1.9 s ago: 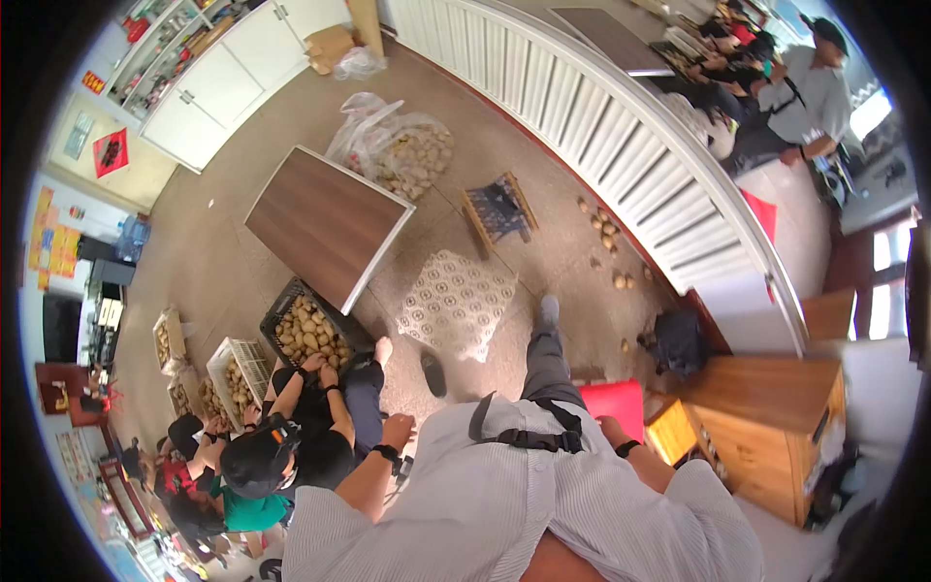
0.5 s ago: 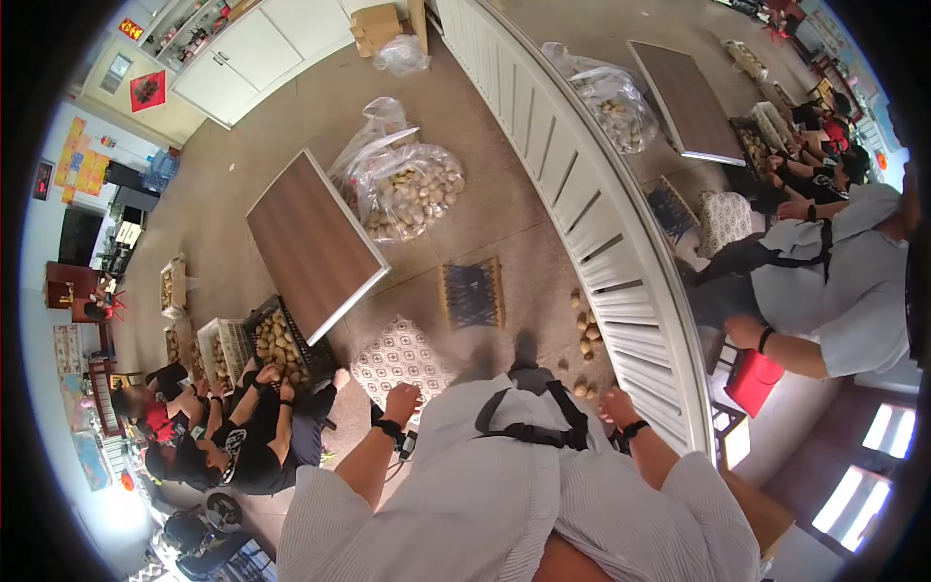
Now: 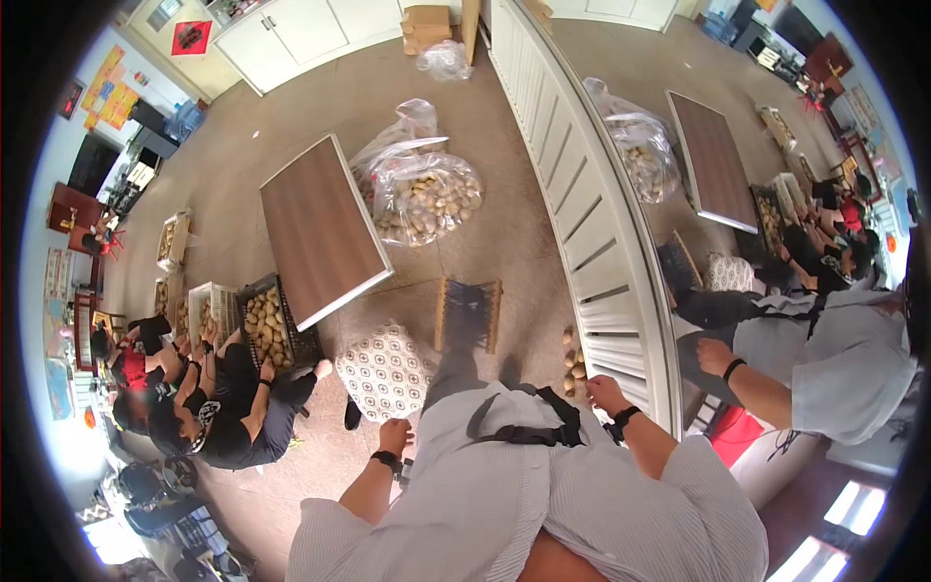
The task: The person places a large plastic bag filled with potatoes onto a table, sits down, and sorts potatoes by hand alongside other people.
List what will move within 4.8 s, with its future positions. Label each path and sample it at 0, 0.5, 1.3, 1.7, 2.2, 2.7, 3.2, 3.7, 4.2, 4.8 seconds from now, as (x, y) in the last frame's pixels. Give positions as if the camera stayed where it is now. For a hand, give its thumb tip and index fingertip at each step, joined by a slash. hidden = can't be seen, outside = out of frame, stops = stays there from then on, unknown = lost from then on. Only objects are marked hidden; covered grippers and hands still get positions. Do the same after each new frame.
left hand: (406, 419)/(410, 421) (407, 399)/(412, 399) (406, 387)/(411, 390) (419, 420)/(421, 423) (416, 382)/(419, 384) (391, 361)/(395, 365) (327, 300)/(330, 303) (334, 288)/(341, 295) (351, 226)/(358, 239) (321, 201)/(328, 210)
right hand: (589, 382)/(585, 387) (589, 386)/(586, 389) (583, 373)/(581, 379) (594, 380)/(593, 388) (589, 398)/(594, 400) (575, 369)/(575, 371) (479, 239)/(480, 245) (477, 203)/(484, 210) (450, 124)/(454, 128) (406, 107)/(410, 110)

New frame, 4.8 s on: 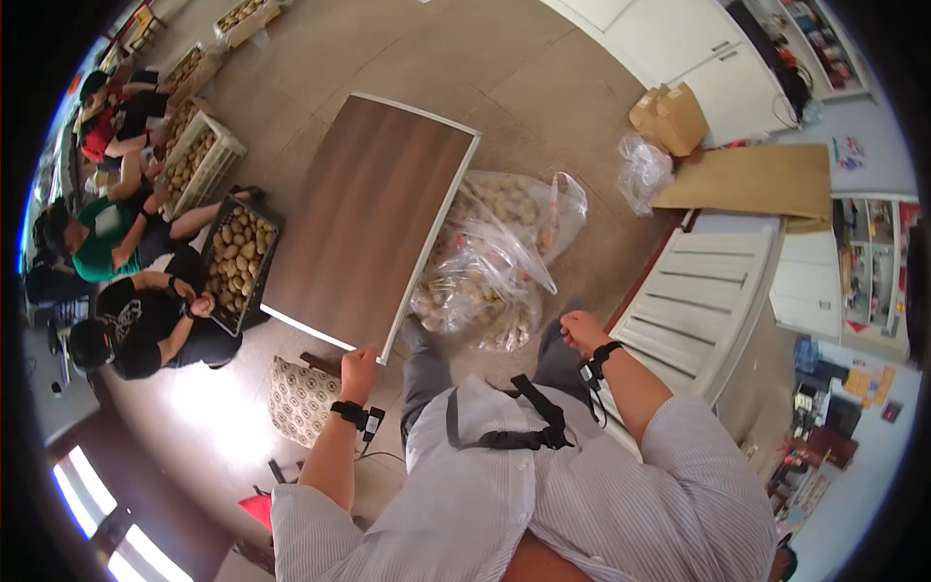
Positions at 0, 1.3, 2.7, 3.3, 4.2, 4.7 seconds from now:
large clear plastic bag of potatoes: (502, 221) (511, 208) (540, 229) (628, 258) (383, 225) (319, 256)
left hand: (374, 344)/(372, 364) (544, 257)/(541, 241) (615, 240)/(606, 248) (662, 209)/(669, 224) (311, 388)/(334, 382) (246, 374)/(253, 370)
right hand: (563, 317)/(562, 323) (546, 242)/(543, 243) (633, 266)/(635, 275) (714, 218)/(712, 235) (457, 80)/(474, 107) (301, 190)/(312, 197)

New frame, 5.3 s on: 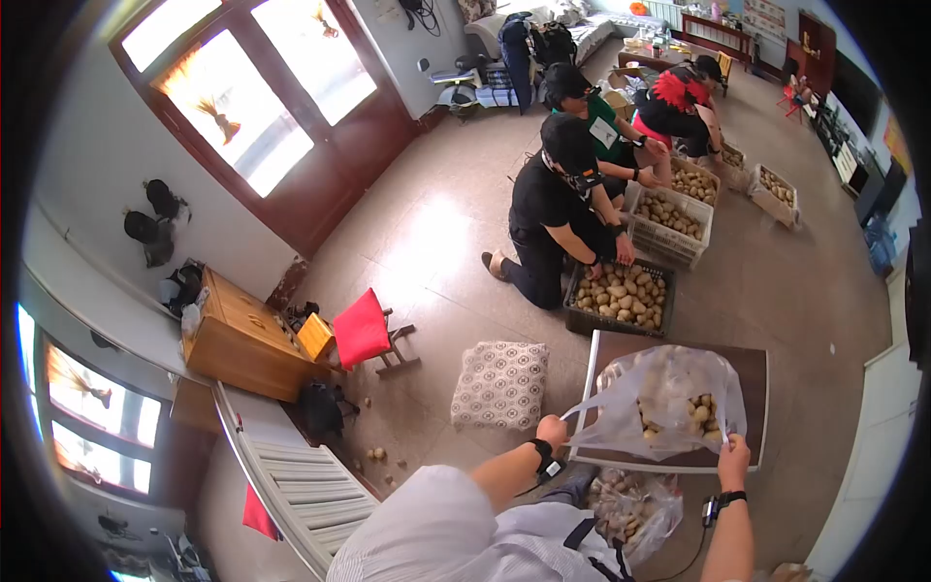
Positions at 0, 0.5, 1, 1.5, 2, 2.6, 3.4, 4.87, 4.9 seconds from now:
left hand: (563, 418)/(567, 422) (581, 441)/(587, 437) (569, 418)/(571, 417) (558, 426)/(556, 425) (550, 416)/(548, 415) (571, 401)/(569, 397) (582, 339)/(583, 345) (590, 352)/(603, 353) (592, 352)/(604, 353)
right hand: (724, 446)/(729, 435) (650, 546)/(653, 543) (566, 565)/(564, 567) (551, 523)/(556, 522) (578, 504)/(580, 504) (622, 523)/(618, 529) (569, 427)/(568, 427) (592, 432)/(587, 438) (592, 432)/(587, 439)

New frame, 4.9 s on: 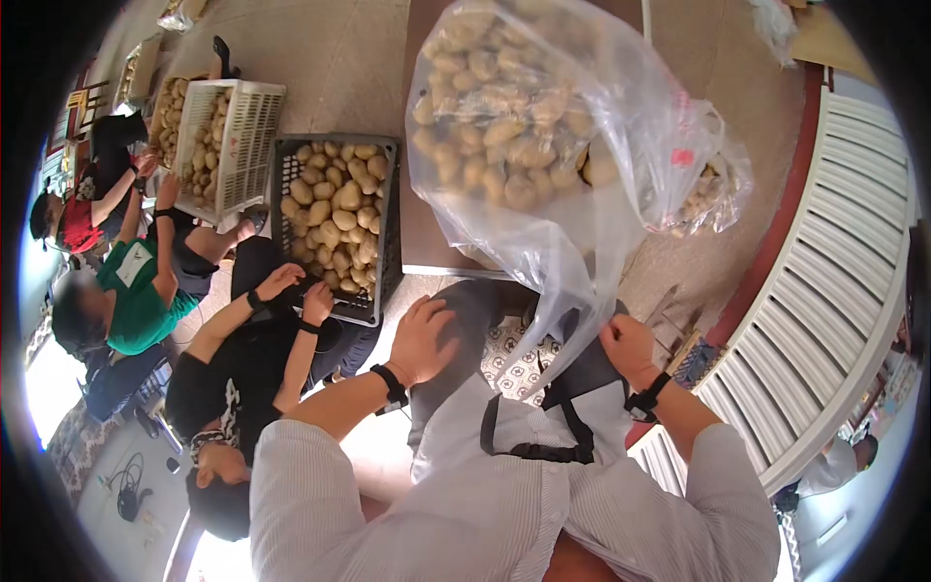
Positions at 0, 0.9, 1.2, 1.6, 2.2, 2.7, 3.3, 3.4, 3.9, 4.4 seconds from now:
large clear plastic bag of potatoes: (534, 128) (534, 128) (543, 123) (523, 150) (526, 121) (510, 140) (510, 128) (510, 127) (516, 144) (519, 150)
left hand: (454, 339)/(451, 311) (424, 333)/(423, 319) (463, 348)/(467, 340) (530, 280)/(549, 271) (501, 246)/(502, 234) (459, 255)/(453, 244) (482, 254)/(467, 232) (490, 256)/(476, 226) (498, 270)/(492, 235) (480, 281)/(488, 270)
right hand: (604, 321)/(614, 330) (609, 286)/(619, 269) (606, 203)/(623, 189) (534, 235)/(536, 228) (584, 191)/(616, 180) (551, 129)/(553, 122) (498, 51)/(513, 33) (514, 58)/(524, 40) (523, 201)/(528, 170) (536, 274)/(539, 265)

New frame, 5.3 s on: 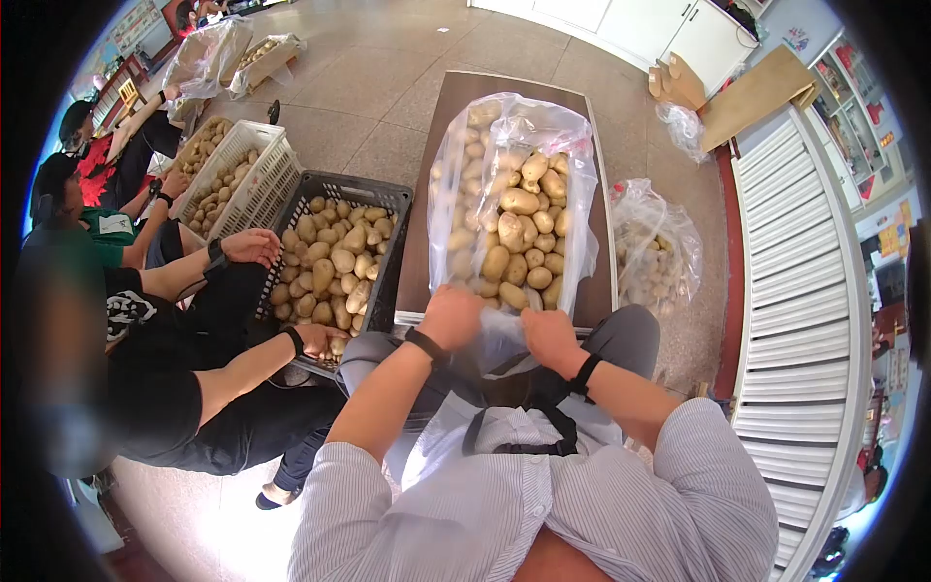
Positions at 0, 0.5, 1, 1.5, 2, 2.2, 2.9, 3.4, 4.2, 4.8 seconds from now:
large clear plastic bag of potatoes: (514, 218) (509, 215) (502, 211) (495, 209) (503, 209) (506, 214) (499, 210) (508, 213) stops
left hand: (474, 315)/(471, 308) (456, 293)/(451, 273) (467, 258)/(459, 226) (450, 222)/(432, 200) (431, 206)/(428, 194) (427, 214)/(413, 189) (426, 259)/(408, 246) (473, 291)/(473, 278) (494, 323)/(494, 314) (471, 281)/(471, 279)
right hand: (527, 323)/(533, 323) (520, 262)/(521, 243) (496, 146)/(505, 160) (485, 108)/(487, 114) (524, 184)/(524, 166) (562, 187)/(565, 167) (516, 303)/(516, 275) (528, 324)/(531, 298) (515, 309)/(523, 284) (509, 283)/(521, 267)

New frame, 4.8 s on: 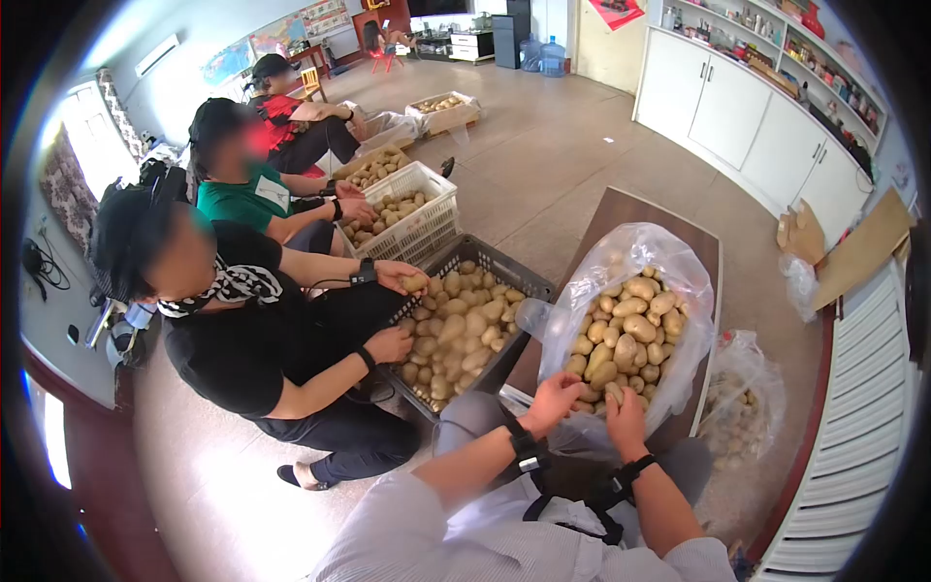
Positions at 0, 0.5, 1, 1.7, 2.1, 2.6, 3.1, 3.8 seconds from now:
small yellowish potato: (614, 393) (562, 389) (591, 312) hidden hidden hidden hidden hidden
oblong brown potato: hidden hidden hidden hidden hidden (639, 401) (638, 400) (599, 398)
left hand: (582, 382)/(582, 381) (558, 374)/(564, 379) (577, 299)/(584, 300) (480, 318)/(477, 315) (451, 325)/(450, 325) (462, 344)/(457, 345) (529, 327)/(528, 323) (600, 379)/(604, 382)
right hand: (611, 395)/(624, 384) (578, 403)/(582, 391) (490, 476)/(482, 472) (610, 394)/(616, 380) (634, 405)/(647, 386) (632, 404)/(647, 391) (634, 403)/(646, 390) (605, 388)/(608, 381)

